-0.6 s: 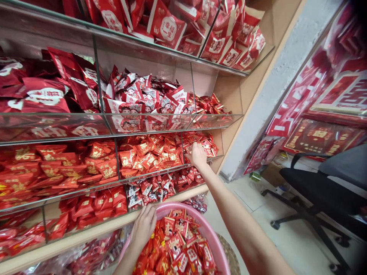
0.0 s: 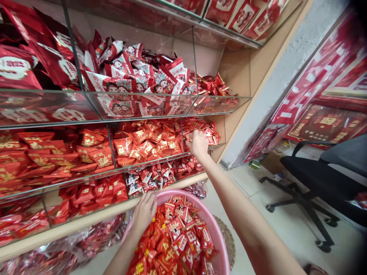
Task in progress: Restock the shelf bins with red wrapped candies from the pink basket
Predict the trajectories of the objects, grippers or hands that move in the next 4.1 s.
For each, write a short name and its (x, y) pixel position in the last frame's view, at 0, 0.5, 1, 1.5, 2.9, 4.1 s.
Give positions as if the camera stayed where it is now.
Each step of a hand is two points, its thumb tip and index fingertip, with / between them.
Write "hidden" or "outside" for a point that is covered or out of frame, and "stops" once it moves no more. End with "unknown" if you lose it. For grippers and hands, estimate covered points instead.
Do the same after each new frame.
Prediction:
red and white wrapped candy: (190, 138) (190, 139) (199, 139) (202, 224) hidden hidden
right hand: (189, 141)/(192, 136) (191, 143)/(194, 138) (193, 139)/(198, 136) (200, 225)/(202, 223) (193, 214)/(188, 216) (200, 129)/(208, 126)

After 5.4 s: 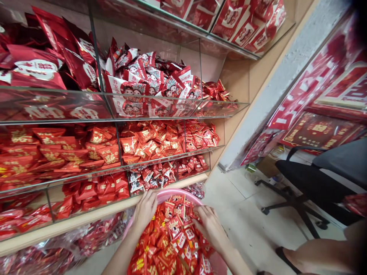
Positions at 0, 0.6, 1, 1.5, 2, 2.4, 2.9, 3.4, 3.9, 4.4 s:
red and white wrapped candy: hidden hidden hidden hidden (209, 139) (214, 140) (192, 205) hidden hidden hidden
right hand: (196, 218)/(193, 215) (193, 216)/(187, 211) (192, 213)/(188, 208) (195, 201)/(196, 189) (205, 141)/(213, 137) (213, 145)/(216, 143) (198, 204)/(195, 208) (184, 204)/(187, 205) (183, 201)/(187, 200) (182, 202)/(185, 201)

